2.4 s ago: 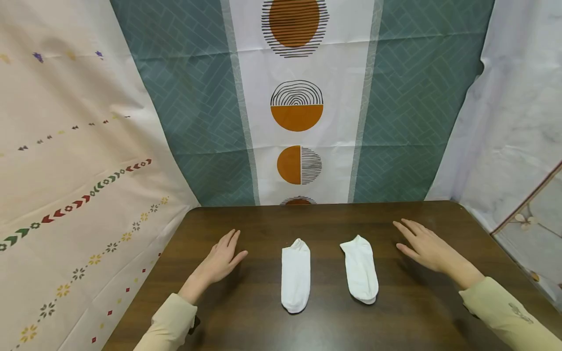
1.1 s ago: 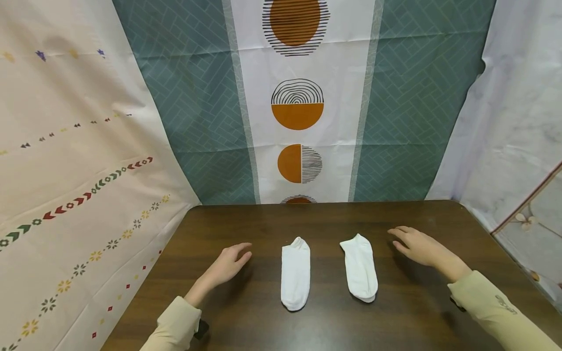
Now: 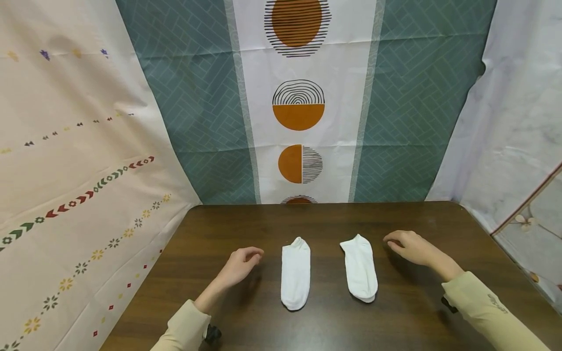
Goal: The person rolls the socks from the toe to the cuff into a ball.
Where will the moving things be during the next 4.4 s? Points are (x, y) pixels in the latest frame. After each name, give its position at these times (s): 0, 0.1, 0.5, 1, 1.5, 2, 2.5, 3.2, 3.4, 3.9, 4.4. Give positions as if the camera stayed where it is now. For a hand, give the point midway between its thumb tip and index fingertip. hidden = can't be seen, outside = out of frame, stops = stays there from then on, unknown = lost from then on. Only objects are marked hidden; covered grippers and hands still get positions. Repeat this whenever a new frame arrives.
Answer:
left hand: (259, 255) (260, 256) (269, 255) (281, 256) (297, 263) (313, 263) (327, 264) (336, 269) (337, 268) stops
right hand: (385, 242) (385, 243) (383, 241) (385, 241) (381, 245) (378, 246) (378, 245) (370, 243) (367, 242) (364, 246) (357, 242)

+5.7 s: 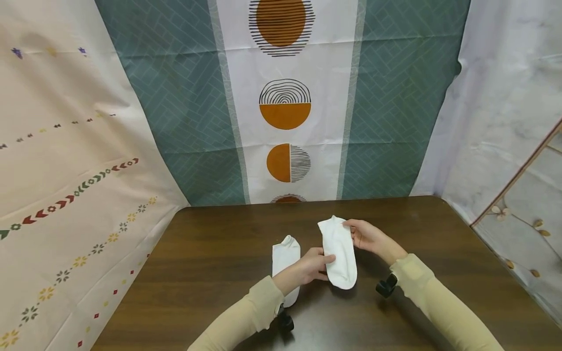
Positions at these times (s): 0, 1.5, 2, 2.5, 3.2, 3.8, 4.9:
white ankle sock: (339, 252) (325, 251) (320, 253) (315, 255) (306, 257) (298, 259) (288, 264)
left hand: (334, 258) (318, 269) (311, 271) (306, 273) (296, 276) (287, 280) (276, 295)
right hand: (339, 224) (326, 226) (323, 227) (318, 228) (313, 230) (304, 231) (292, 237)

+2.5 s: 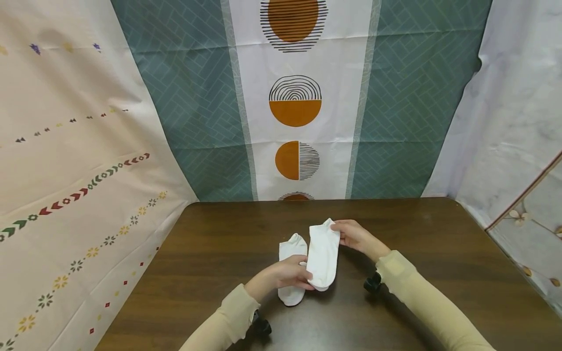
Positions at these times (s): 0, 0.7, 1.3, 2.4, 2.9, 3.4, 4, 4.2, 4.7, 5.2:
white ankle sock: (322, 254) (314, 256) (306, 258) (295, 263) (291, 266) stops
left hand: (313, 272) (303, 275) (294, 278) (283, 293) (274, 295) (273, 298) (272, 297) (272, 296) (275, 289) (284, 280)
right hand: (326, 227) (320, 230) (312, 230) (299, 236) (297, 240) (297, 240) (301, 240) (301, 238) (295, 238) (296, 245)

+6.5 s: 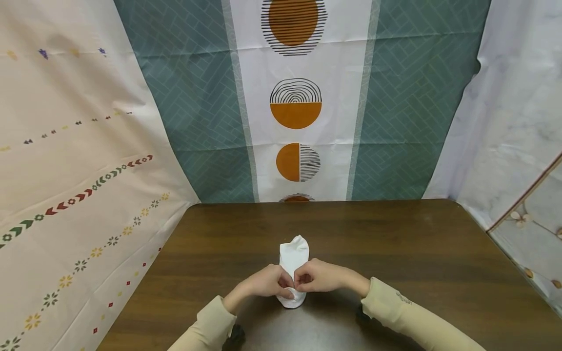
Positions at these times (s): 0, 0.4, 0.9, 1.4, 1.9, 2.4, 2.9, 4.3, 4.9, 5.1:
left hand: (290, 298) (290, 287) (288, 291) (283, 290) (284, 291) (286, 293) (279, 288) (285, 296) stops
right hand: (296, 290) (291, 296) (289, 311) (289, 305) (289, 300) (290, 299) (285, 289) (289, 286) (292, 288) (292, 291)

